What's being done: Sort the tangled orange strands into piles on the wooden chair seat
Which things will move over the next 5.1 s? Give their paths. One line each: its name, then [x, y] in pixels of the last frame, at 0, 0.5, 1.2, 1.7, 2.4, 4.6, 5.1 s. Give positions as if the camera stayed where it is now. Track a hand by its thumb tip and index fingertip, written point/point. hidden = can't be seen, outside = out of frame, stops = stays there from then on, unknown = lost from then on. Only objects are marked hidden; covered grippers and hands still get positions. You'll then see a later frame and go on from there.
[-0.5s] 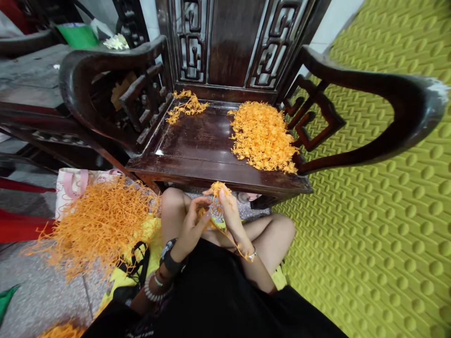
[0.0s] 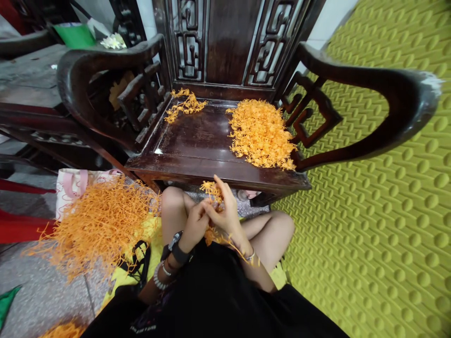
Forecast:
branched orange plastic sprig: [214, 218] [215, 244] [231, 252] [214, 220] [224, 213] hidden hidden
small orange strand tuft: hidden [227, 192] [372, 191] [274, 134] hidden hidden hidden
left hand: [216, 203]/[213, 214] [222, 212]/[218, 229] [236, 235]/[223, 256] [214, 198]/[215, 212] [222, 216]/[217, 235] unknown
right hand: [204, 202]/[215, 174] [225, 181]/[231, 200] [400, 159]/[363, 189] [263, 126]/[267, 128] [259, 187]/[259, 203] unknown

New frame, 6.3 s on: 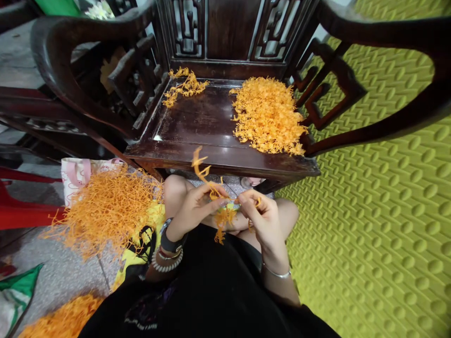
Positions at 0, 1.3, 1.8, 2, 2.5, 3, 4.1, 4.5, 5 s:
branched orange plastic sprig: [217, 197] [368, 217] [363, 218] [336, 208] [249, 186] [259, 189] [250, 191] [233, 191] [227, 187]
tiny orange strand piece: hidden [218, 146] [255, 151] stops
left hand: [226, 197]/[227, 195] [220, 153]/[225, 145] [259, 157]/[257, 143] [272, 180]/[276, 200] [239, 192]/[246, 188] [246, 194]/[246, 183] [239, 197]/[239, 203] [223, 183]/[224, 189] [233, 196]/[228, 197]
right hand: [240, 195]/[243, 208] outside/[442, 256] [438, 252]/[402, 253] [392, 238]/[363, 237] [234, 251]/[240, 254] [257, 253]/[252, 222] [255, 184]/[248, 185] [269, 184]/[248, 181] [235, 194]/[231, 190]

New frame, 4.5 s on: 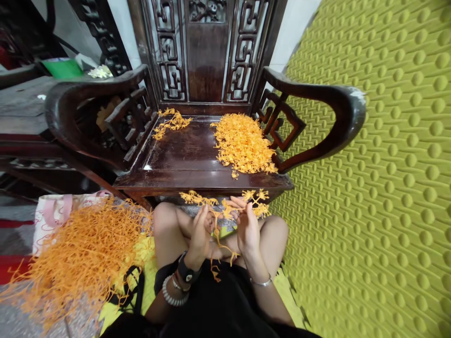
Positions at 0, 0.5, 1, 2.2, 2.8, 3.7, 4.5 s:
branched orange plastic sprig: [220, 210] [214, 207] [226, 215] [236, 231] [226, 235] [197, 220] [215, 219]
left hand: [209, 204]/[212, 210] [220, 215]/[216, 218] [224, 217]/[227, 227] [231, 236]/[231, 253] [223, 244]/[224, 262] [190, 226]/[197, 236] [206, 214]/[209, 230]
right hand: [249, 201]/[231, 199] [221, 213]/[218, 210] [241, 204]/[237, 217] [280, 205]/[255, 218] [287, 207]/[259, 214] [251, 139]/[263, 135] [239, 184]/[232, 195]

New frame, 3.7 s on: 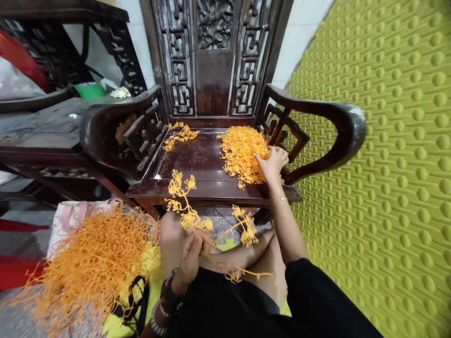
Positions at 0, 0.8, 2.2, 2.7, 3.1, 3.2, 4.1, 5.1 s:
branched orange plastic sprig: [204, 230] [221, 230] [238, 269] [212, 271] [181, 265] [179, 260] [196, 235] [189, 294]
left hand: [197, 235]/[204, 246] [213, 224]/[215, 241] [241, 293]/[252, 314] [212, 301]/[229, 310] [177, 267]/[200, 276] [175, 257]/[197, 265] [200, 217]/[203, 237] [187, 304]/[176, 322]
right hand: [256, 151]/[267, 148] [245, 196]/[238, 206] unknown

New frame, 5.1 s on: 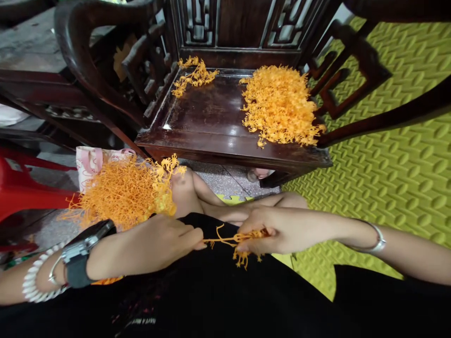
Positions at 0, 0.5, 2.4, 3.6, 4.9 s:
branched orange plastic sprig: [201, 235] [204, 259] [187, 195] [211, 180] [182, 190]
handful of orange strand tufts: [252, 239] [270, 267] [231, 216] [250, 181] [350, 200]
left hand: [199, 242]/[189, 252] [204, 269]/[186, 276] unknown
right hand: [239, 252]/[260, 259] [257, 276]/[276, 288] [223, 208]/[208, 182] [241, 196]/[251, 191] [319, 206]/[334, 223]

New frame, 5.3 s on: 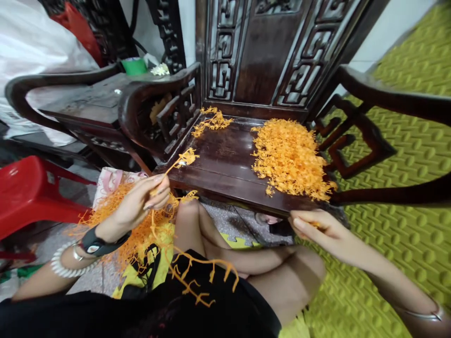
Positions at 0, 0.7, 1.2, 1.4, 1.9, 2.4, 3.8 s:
branched orange plastic sprig: [169, 216] [176, 226] [149, 257] [156, 247] [159, 244] [153, 229] [237, 201]
handful of orange strand tufts: [315, 224] [234, 172] [293, 152] [305, 148] [299, 141] hidden hidden
left hand: [166, 174]/[160, 194] [187, 196]/[171, 216] [124, 202]/[130, 227] [155, 196]/[153, 223] [117, 201]/[153, 218] [95, 198]/[139, 212] [231, 223]/[226, 213]
right hand: [291, 216]/[309, 235] [210, 162]/[229, 183] unknown

